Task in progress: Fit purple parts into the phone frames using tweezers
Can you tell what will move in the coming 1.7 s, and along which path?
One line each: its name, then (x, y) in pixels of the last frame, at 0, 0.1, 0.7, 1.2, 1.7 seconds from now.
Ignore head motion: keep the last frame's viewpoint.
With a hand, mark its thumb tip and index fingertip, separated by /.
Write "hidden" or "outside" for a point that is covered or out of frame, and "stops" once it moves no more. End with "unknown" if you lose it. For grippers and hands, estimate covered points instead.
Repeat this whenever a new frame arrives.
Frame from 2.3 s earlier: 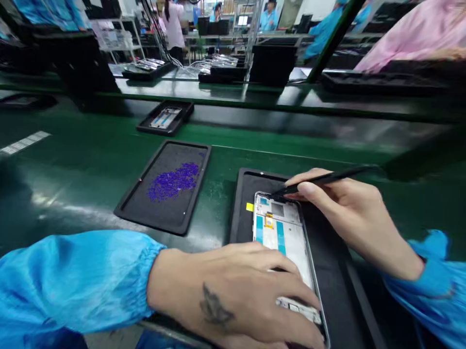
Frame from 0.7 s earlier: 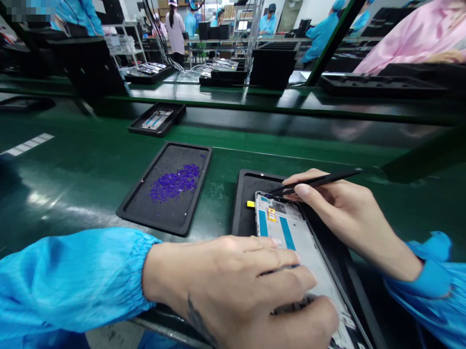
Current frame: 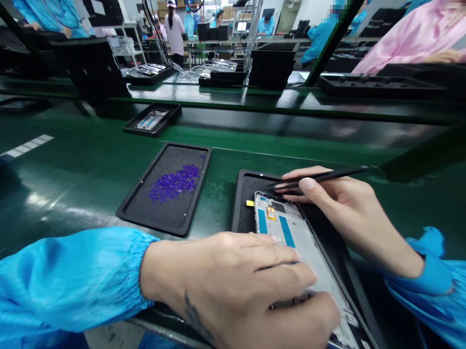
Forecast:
black tweezers: (317, 178) (316, 178) (314, 181) (324, 175) (334, 171)
silver phone frame with blue strips: (301, 258) (302, 258) (302, 258) (289, 260) (283, 261)
left hand: outside/(318, 298) outside/(321, 299) outside/(316, 298) (305, 347)/(297, 303) (230, 235)/(220, 231)
right hand: (296, 176)/(284, 181) (296, 176)/(283, 180) (292, 180)/(283, 184) (300, 171)/(289, 176) (317, 165)/(296, 169)

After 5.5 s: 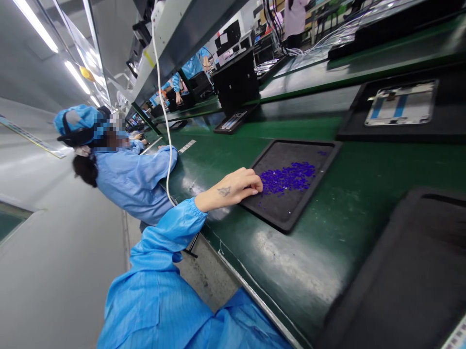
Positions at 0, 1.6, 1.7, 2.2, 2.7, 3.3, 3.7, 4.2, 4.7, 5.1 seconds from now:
left hand: (259, 190)/(260, 195) outside outside outside outside outside outside outside outside outside

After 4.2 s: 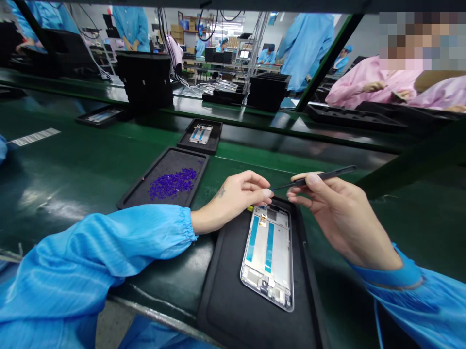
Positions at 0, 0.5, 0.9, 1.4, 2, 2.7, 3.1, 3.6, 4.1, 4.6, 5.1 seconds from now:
black tweezers: (315, 178) (331, 177) (350, 173) (323, 183) (324, 183) (297, 187) (292, 190) (296, 196) stops
silver phone frame with blue strips: (269, 253) (269, 253) (269, 253) (269, 253) (269, 253) (274, 250) (285, 253) (290, 262) (292, 263) stops
left hand: (275, 191)/(267, 187) (270, 190)/(273, 187) (270, 190)/(270, 190) (275, 192)/(267, 189) (273, 193)/(270, 188) (263, 307)/(283, 271) (274, 275)/(272, 272) (272, 281)/(275, 285) (266, 281)/(277, 283) (268, 285)/(279, 280) (264, 283)/(275, 280)
right hand: (304, 171)/(295, 178) (303, 175)/(296, 177) (325, 170)/(310, 172) (299, 180)/(289, 184) (299, 179)/(291, 181) (280, 184)/(278, 189) (279, 188)/(276, 193) (279, 195)/(276, 200) (283, 196)/(279, 198) (281, 199)/(273, 201) (280, 198)/(274, 198)

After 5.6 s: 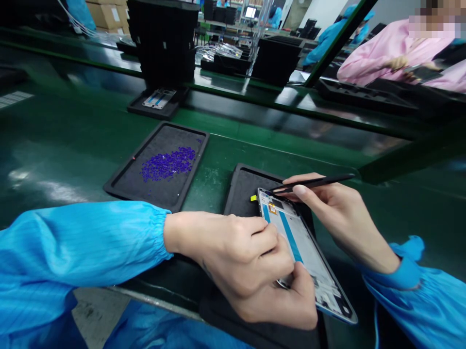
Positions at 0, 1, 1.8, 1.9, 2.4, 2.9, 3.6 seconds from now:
black tweezers: (313, 183) (312, 186) (312, 186) (312, 186) (319, 183) (345, 170) (336, 170)
silver phone frame with blue strips: (303, 252) (305, 251) (304, 252) (300, 254) (278, 249) (275, 251) (278, 140)
black foam tray: (268, 252) (268, 252) (268, 252) (268, 252) (268, 252) (266, 261) (270, 147)
left hand: (272, 272)/(280, 266) (273, 271)/(279, 263) (277, 269)/(292, 268) (280, 276)/(295, 274) (278, 302)/(276, 273) (246, 336)/(230, 313) (253, 170)/(247, 163)
right hand: (293, 184)/(282, 190) (293, 185)/(280, 194) (292, 184)/(281, 194) (293, 184)/(282, 191) (298, 180)/(287, 179) (332, 161)/(323, 163) (327, 162)/(319, 165)

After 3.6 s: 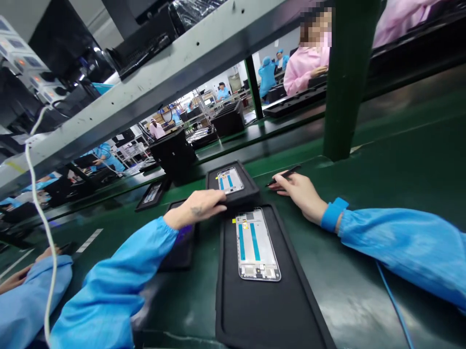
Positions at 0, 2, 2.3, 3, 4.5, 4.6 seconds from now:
black tweezers: (284, 175) hidden hidden (269, 186) (265, 187) (265, 187)
silver phone frame with blue strips: (229, 181) (199, 177) stops
black foam tray: (232, 186) (197, 180) stops
left hand: (225, 208)/(221, 204) (177, 236)/(177, 239) (183, 235)/(185, 238) (244, 210)/(251, 217) (256, 267)/(255, 261) (257, 285)/(256, 263)

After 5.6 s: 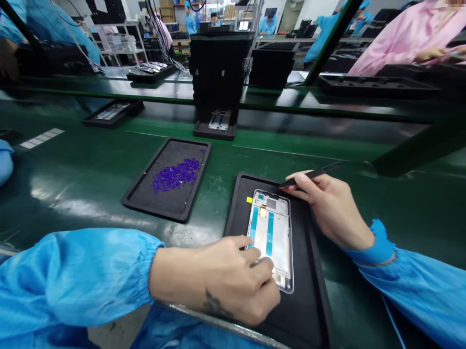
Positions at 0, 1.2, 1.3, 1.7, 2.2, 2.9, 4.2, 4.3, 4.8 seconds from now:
black tweezers: (309, 175) (298, 187) (298, 187) (298, 188) (294, 190) (298, 187) stops
silver phone frame with blue strips: (270, 238) (290, 251) stops
left hand: (266, 293)/(262, 280) (274, 277)/(284, 276) (273, 277)/(287, 272) stops
right hand: (293, 174)/(289, 178) (279, 188)/(275, 193) (279, 188)/(276, 194) (280, 188)/(276, 193) (276, 192)/(272, 194) (279, 189)/(274, 189) (279, 191)/(273, 194) (280, 191)/(273, 191) (281, 190)/(275, 189)

